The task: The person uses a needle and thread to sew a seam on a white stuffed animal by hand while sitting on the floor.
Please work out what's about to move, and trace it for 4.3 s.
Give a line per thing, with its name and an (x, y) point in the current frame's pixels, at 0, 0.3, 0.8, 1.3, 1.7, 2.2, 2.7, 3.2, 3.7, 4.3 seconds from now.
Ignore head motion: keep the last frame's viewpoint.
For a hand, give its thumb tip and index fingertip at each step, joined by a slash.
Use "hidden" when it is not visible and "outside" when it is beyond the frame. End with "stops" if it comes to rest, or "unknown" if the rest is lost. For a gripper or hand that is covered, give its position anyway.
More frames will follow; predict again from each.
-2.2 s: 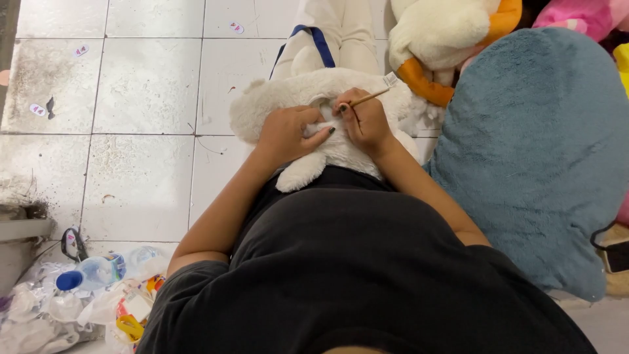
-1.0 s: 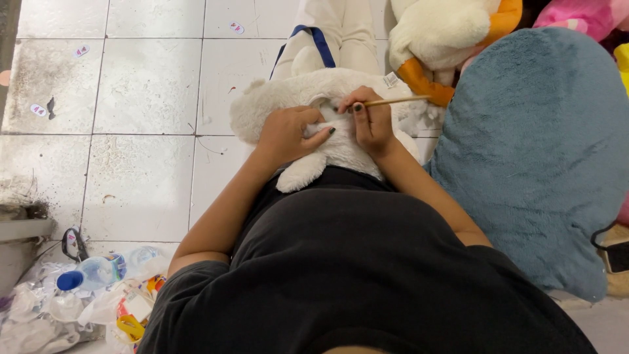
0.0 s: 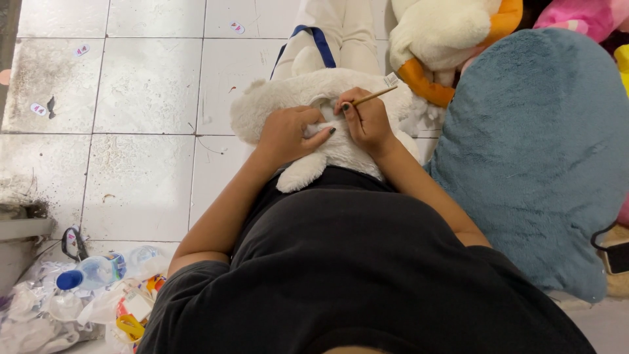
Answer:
thin wooden stick tool: (371, 96) (382, 95) (389, 100) (381, 107) (360, 106) (363, 106) (379, 111) (395, 128) stops
right hand: (344, 101)/(337, 109) (352, 98)/(342, 107) (355, 101)/(343, 109) (349, 107)/(339, 114) (335, 108)/(331, 113) (343, 107)/(336, 113) (351, 110)/(340, 113) (361, 121)/(348, 118) (364, 118)/(351, 117) (360, 123)/(349, 126)

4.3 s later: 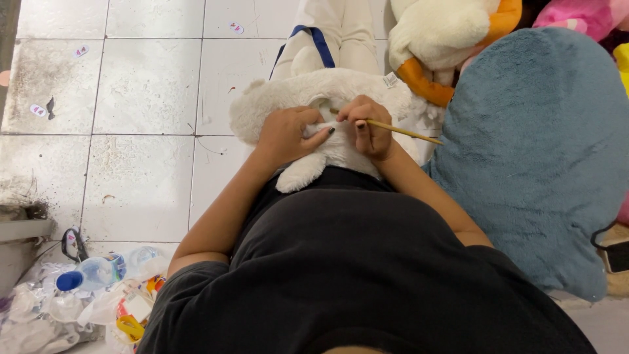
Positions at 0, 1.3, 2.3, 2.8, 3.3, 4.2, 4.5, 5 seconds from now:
thin wooden stick tool: (398, 130) (363, 107) (358, 109) (358, 110) (360, 110) (395, 128) (358, 104) (354, 108)
right hand: (359, 123)/(348, 125) (336, 111)/(331, 118) (334, 113)/(332, 118) (337, 113)/(336, 119) (338, 112)/(334, 118) (360, 122)/(346, 121) (335, 108)/(331, 113) (332, 112)/(327, 118)

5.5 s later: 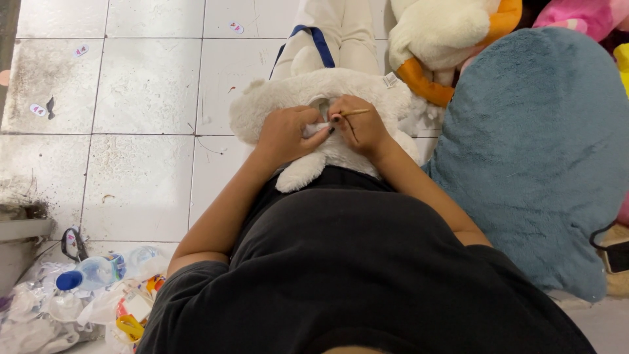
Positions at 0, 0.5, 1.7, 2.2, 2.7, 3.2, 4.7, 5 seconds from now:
thin wooden stick tool: (354, 112) (353, 111) (376, 115) (387, 117) (371, 111) (357, 107) (344, 110) (395, 133)
right hand: (332, 115)/(330, 120) (331, 116)/(329, 121) (347, 115)/(336, 118) (355, 116)/(339, 116) (343, 113)/(333, 117) (337, 109)/(332, 116) (328, 113)/(329, 116) (359, 123)/(345, 119)

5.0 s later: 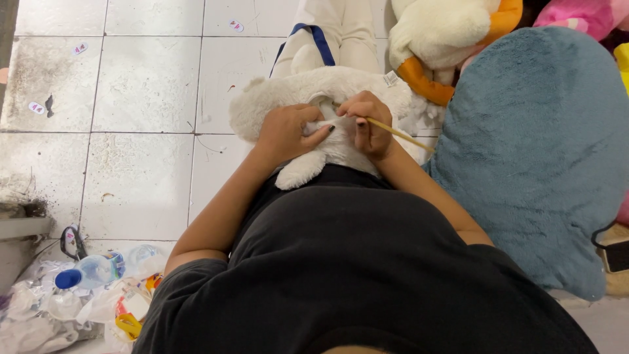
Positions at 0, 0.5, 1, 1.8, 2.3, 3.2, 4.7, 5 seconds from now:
thin wooden stick tool: (395, 132) (385, 123) (381, 121) (353, 117) (349, 109) (356, 111) (362, 109) (387, 120)
right hand: (359, 122)/(345, 118) (355, 118)/(339, 117) (349, 119)/(336, 121) (331, 119)/(329, 122) (332, 110)/(329, 116) (341, 111)/(333, 115) (341, 112)/(337, 117) (356, 118)/(344, 119)

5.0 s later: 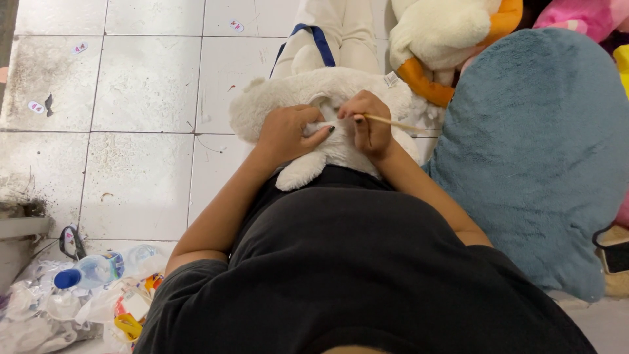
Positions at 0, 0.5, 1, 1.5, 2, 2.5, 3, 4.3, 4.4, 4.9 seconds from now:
thin wooden stick tool: (387, 121) (376, 113) (383, 115) (377, 108) (375, 112) (389, 144) (386, 144) (379, 143) (377, 143) (365, 140)
wad of white stuffing: hidden hidden (314, 128) (304, 103) (304, 102) (323, 109) (313, 107) (307, 108) (309, 111) (272, 104)
left hand: (329, 131)/(320, 126) (330, 129)/(320, 127) (329, 129)/(321, 127) (301, 101)/(314, 104) (301, 113)/(301, 99) (323, 111)/(324, 100) (321, 111)/(325, 100) (324, 114)/(318, 104) (331, 118)/(321, 110) (280, 92)/(274, 87)
right hand: (356, 119)/(344, 120) (347, 112)/(337, 116) (351, 113)/(340, 116) (347, 109)/(339, 116) (346, 109)/(337, 114) (334, 112)/(333, 110) (332, 105)/(331, 107) (327, 110)/(328, 101) (327, 109)/(327, 108) (326, 106)/(329, 107)

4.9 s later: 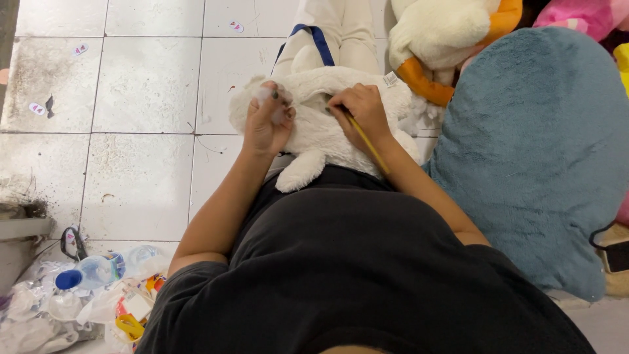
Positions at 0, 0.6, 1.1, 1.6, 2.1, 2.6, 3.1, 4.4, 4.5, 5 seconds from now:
thin wooden stick tool: (366, 141) (377, 158) (371, 154) (374, 146) (380, 141) (361, 155) (364, 156) (368, 152) (370, 151) (373, 149)
wad of white stuffing: (272, 104) (294, 101) (316, 108) (315, 114) (293, 106) (289, 104) (290, 104) (310, 113) (303, 109) (305, 106)
left hand: (281, 92)/(274, 87) (312, 100)/(312, 93) (322, 111)/(325, 86) (329, 114)/(328, 100) (307, 100)/(306, 98) (296, 93)/(293, 90) (300, 96)/(298, 93) (324, 106)/(324, 106) (312, 101)/(317, 105) (315, 104)/(315, 103)
right hand: (327, 106)/(330, 107) (333, 123)/(326, 116) (332, 114)/(332, 99) (333, 108)/(332, 108) (337, 101)/(342, 102) (328, 107)/(325, 109) (326, 114)/(323, 112) (330, 109)/(331, 111) (333, 107)/(333, 108) (334, 104)/(334, 106)

